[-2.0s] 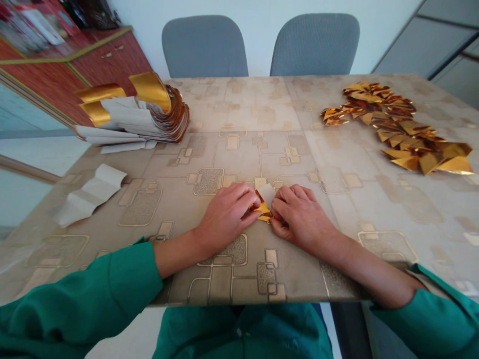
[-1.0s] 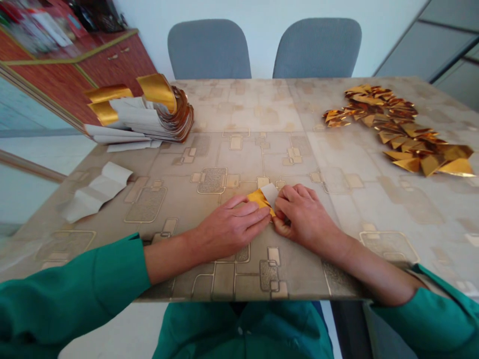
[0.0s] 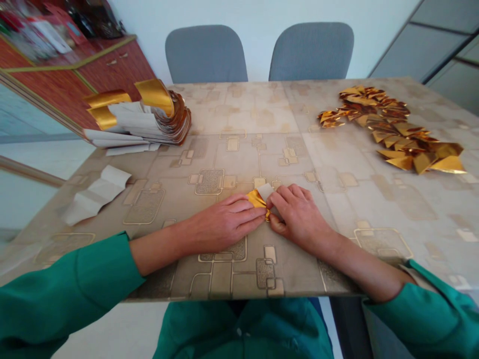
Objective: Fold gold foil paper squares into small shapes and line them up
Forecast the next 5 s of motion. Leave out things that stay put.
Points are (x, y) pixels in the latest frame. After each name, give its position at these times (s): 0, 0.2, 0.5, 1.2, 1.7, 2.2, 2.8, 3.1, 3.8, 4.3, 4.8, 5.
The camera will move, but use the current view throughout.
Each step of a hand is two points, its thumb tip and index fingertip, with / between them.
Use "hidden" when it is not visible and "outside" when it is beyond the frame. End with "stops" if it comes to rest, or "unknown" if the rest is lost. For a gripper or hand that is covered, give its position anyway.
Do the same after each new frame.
left hand: (253, 228)/(264, 221) (249, 228)/(263, 222) (248, 226)/(262, 221) (251, 225)/(263, 222) (239, 221)/(251, 219) (265, 212)/(263, 212) (249, 223)/(257, 217) (250, 234)/(259, 221) (252, 241)/(263, 224) (251, 239)/(264, 223) stops
right hand: (272, 212)/(271, 209) (269, 214)/(270, 209) (269, 216)/(270, 210) (274, 226)/(270, 227) (277, 225)/(276, 229) (277, 224)/(275, 216) (270, 218)/(269, 220) (266, 214)/(269, 215) (265, 213)/(271, 213) (266, 208)/(270, 206) (268, 210)/(269, 200) (275, 206)/(273, 197)

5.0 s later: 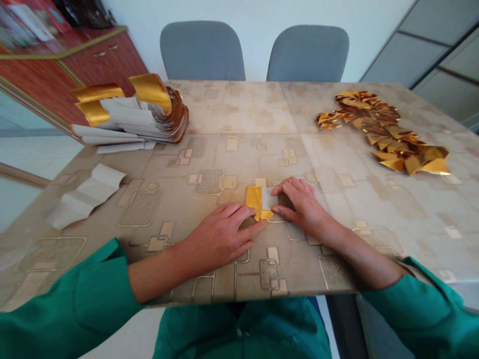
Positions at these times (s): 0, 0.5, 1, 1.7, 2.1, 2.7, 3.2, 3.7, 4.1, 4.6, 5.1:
small folded gold foil paper: (260, 202) (261, 208) (260, 212) stops
left hand: (251, 238)/(264, 224) (248, 227)/(254, 224) (250, 224)/(248, 224) (250, 221)/(249, 221) (252, 231)/(253, 227) (269, 235)/(251, 225) (263, 222)/(252, 223) (262, 223)/(254, 220) (257, 223)/(259, 219) (256, 257)/(264, 225) (255, 276)/(265, 227)
right hand: (275, 206)/(273, 197) (275, 208)/(262, 205) (268, 226)/(263, 215) (274, 229)/(265, 215) (278, 222)/(274, 223) (272, 222)/(277, 224) (270, 218)/(275, 221) (267, 219)/(274, 219) (266, 217)/(272, 219) (265, 219)/(274, 218) (270, 219)/(275, 219)

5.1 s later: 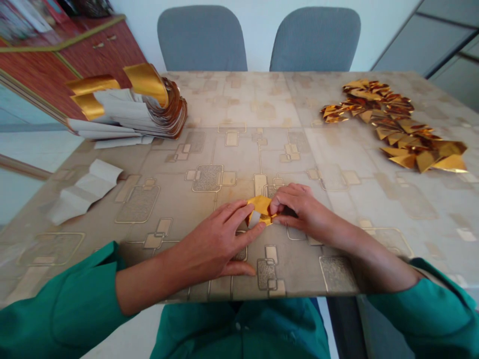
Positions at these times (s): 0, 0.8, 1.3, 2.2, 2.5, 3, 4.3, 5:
small folded gold foil paper: (260, 210) (261, 211) (270, 210) (267, 204) (265, 202) (261, 201) (252, 210) (252, 211)
left hand: (254, 275)/(264, 225) (249, 273)/(260, 229) (261, 222)/(259, 222) (260, 215)/(259, 217) (263, 221)/(257, 218) (260, 211)/(254, 214) (252, 269)/(258, 233) (253, 268)/(259, 234)
right hand: (270, 218)/(275, 218) (276, 215)/(276, 215) (271, 216)/(268, 214) (271, 218)/(263, 210) (267, 217)/(263, 211) (272, 219)/(264, 209) (258, 218)/(268, 220) (259, 218)/(268, 218)

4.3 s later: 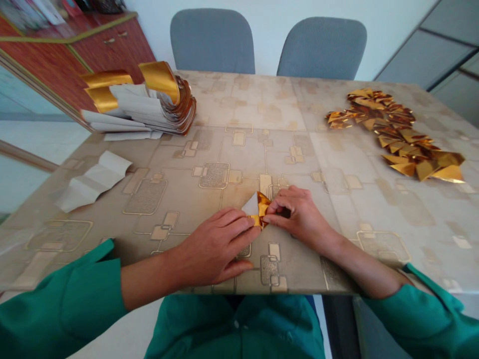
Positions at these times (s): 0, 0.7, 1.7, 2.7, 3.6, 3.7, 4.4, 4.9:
left hand: (255, 265)/(262, 231) (256, 264)/(263, 232) (257, 265)/(264, 231) (253, 261)/(260, 232) (252, 260)/(262, 231) (249, 260)/(263, 232) (240, 245)/(250, 224) (244, 235)/(252, 224)
right hand: (262, 217)/(272, 219) (263, 217)/(272, 217) (272, 209)/(275, 206) (259, 219)/(264, 221) (269, 237)/(263, 239) (270, 239)/(260, 238) (269, 240)/(265, 245) (270, 233)/(265, 239)

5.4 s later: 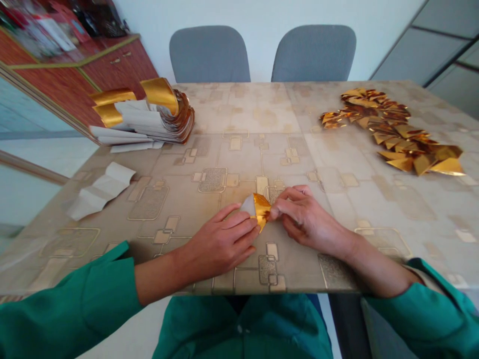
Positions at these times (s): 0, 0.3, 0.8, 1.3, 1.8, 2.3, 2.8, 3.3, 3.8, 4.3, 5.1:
left hand: (256, 247)/(260, 231) (268, 244)/(257, 231) (255, 220)/(258, 217) (252, 218)/(251, 216) (250, 216)/(250, 214) (249, 212)/(248, 215) (247, 205)/(243, 208) (249, 205)/(251, 197) (255, 211)/(253, 199) (254, 217)/(253, 220) (254, 220)/(250, 222)
right hand: (287, 217)/(273, 221) (289, 205)/(279, 211) (277, 208)/(267, 206) (269, 215)/(265, 214) (268, 213)/(265, 213) (267, 211)/(261, 211) (266, 202)/(264, 203) (267, 204)/(267, 197) (268, 205)/(267, 199) (267, 203)/(266, 207) (265, 223)/(267, 218)

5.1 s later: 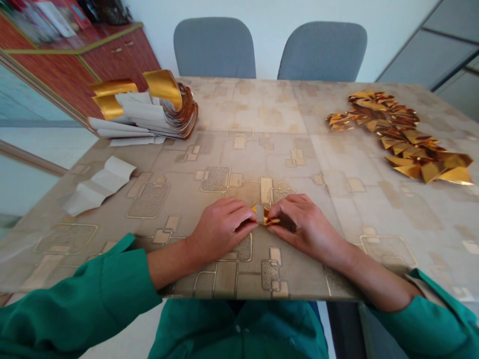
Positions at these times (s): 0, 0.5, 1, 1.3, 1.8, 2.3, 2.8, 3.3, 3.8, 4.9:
left hand: (257, 222)/(252, 224) (256, 218)/(256, 217) (253, 212)/(252, 215) (255, 215)/(257, 215) (251, 224)/(264, 217) (243, 231)/(260, 224) (237, 233)/(247, 224) (236, 233)/(251, 221) (240, 226)/(241, 224) (234, 210)/(240, 208)
right hand: (268, 226)/(271, 221) (270, 223)/(269, 223) (270, 215)/(271, 219) (272, 215)/(272, 218) (274, 214)/(271, 217) (269, 214)/(266, 214) (256, 216)/(264, 213) (264, 214)/(265, 213) (279, 215)/(270, 207) (279, 219)/(283, 227)

